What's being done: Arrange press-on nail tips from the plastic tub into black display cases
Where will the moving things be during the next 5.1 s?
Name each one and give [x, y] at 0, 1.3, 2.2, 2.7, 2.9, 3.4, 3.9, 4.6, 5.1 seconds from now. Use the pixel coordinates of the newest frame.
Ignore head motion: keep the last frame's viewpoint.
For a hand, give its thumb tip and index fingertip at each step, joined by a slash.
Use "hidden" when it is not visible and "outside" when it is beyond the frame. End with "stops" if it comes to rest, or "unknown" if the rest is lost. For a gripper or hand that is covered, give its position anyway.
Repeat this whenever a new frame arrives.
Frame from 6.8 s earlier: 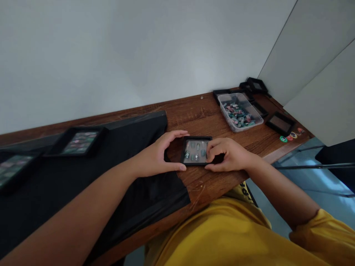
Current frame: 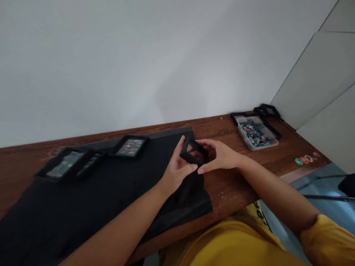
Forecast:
black hinged display case with clear window: [195, 153] [196, 154] [206, 152] [213, 154] stops
small bunch of press-on nail tips: hidden hidden hidden hidden hidden [247, 132] [238, 122] [201, 151] [201, 151]
left hand: [197, 164]/[186, 133] [188, 160]/[188, 141] [200, 171]/[191, 139] [203, 175]/[203, 154] [204, 177]/[206, 157] [203, 178]/[207, 159] [203, 170]/[207, 155] [204, 160]/[201, 146] [202, 157]/[201, 148]
right hand: [196, 175]/[189, 145] [194, 169]/[194, 142] [208, 124]/[203, 134] [219, 129]/[216, 117] [245, 131]/[240, 126] [248, 132]/[244, 133] [235, 121]/[234, 122] [201, 152]/[199, 151] [201, 153]/[200, 151]

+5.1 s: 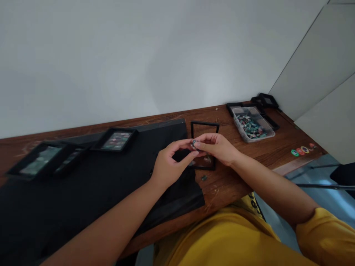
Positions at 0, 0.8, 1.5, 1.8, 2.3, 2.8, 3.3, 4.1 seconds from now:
small bunch of press-on nail tips: [194, 144] [197, 143] [199, 144] [200, 144] [205, 149] [205, 151] [200, 151] [196, 149]
left hand: [195, 150]/[194, 141] [193, 145]/[191, 146] [195, 147]/[194, 151] [196, 148]/[196, 146] [199, 152]/[198, 149] stops
right hand: [192, 147]/[193, 144] [193, 141]/[197, 139] [196, 142]/[199, 141] [197, 141]/[198, 140] [208, 144]/[205, 145] [212, 150]/[207, 146] [203, 153]/[203, 152] [199, 149]/[197, 147]

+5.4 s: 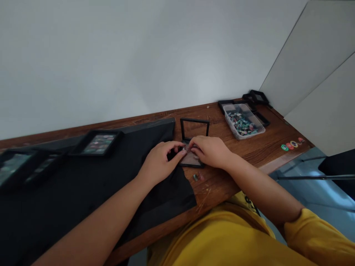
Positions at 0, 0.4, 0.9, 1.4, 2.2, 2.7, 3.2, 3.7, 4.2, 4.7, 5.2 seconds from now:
small bunch of press-on nail tips: [187, 149] [187, 149] [196, 147] [195, 144] [189, 150] [186, 151] [187, 152] [189, 152] [188, 156] [187, 158] [193, 151]
left hand: [185, 150]/[185, 148] [185, 150]/[184, 146] [186, 153]/[184, 146] [187, 154]/[186, 147] [191, 156]/[187, 147] [189, 152]/[186, 147] [188, 154]/[188, 148] [187, 155]/[191, 147] [189, 156]/[186, 153] [191, 159]/[185, 158] [181, 150]/[181, 152]
right hand: [193, 149]/[189, 149] [194, 147]/[188, 146] [202, 143]/[199, 143] [196, 142]/[196, 144] [189, 154]/[193, 154] [186, 154]/[191, 157] [185, 157]/[190, 158] [187, 162]/[191, 157] [189, 162]/[190, 158] [186, 158]/[191, 159] [196, 138]/[198, 142]

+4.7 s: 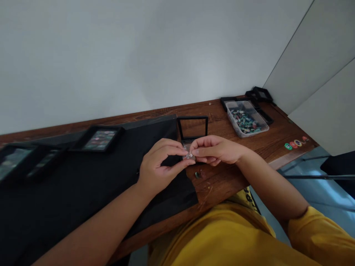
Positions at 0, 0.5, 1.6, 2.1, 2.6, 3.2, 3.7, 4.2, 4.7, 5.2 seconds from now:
small bunch of press-on nail tips: [189, 155] [195, 148] [196, 149] [196, 149] [196, 149] [193, 149] [188, 149] [194, 149] stops
left hand: [193, 157]/[186, 155] [183, 147]/[182, 149] [187, 149]/[188, 149] [189, 150]/[185, 153] [188, 149]/[184, 153] [191, 150]/[192, 150] [185, 146]/[186, 148] [186, 147]/[185, 147] [187, 150]/[189, 148] [188, 149]/[188, 148]
right hand: [188, 156]/[193, 156] [198, 135]/[200, 140] [206, 144]/[203, 143] [205, 139]/[204, 141] [206, 139]/[205, 141] [192, 149]/[193, 151] [189, 148]/[188, 149] [202, 140]/[197, 141] [200, 150]/[199, 150] [200, 148]/[197, 146]

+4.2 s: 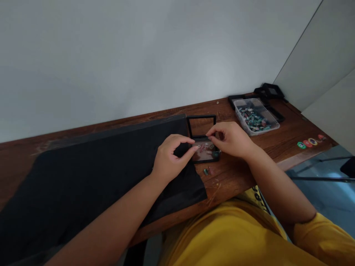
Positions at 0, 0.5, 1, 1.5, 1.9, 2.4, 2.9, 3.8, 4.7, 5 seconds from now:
right hand: [210, 138]/[205, 139] [209, 148]/[208, 148] [208, 146]/[206, 143] [208, 146]/[202, 139] [209, 149]/[202, 140] [207, 147]/[201, 140] [218, 147]/[208, 138] [212, 146]/[204, 139] [213, 141]/[207, 137] [212, 154]/[205, 150]

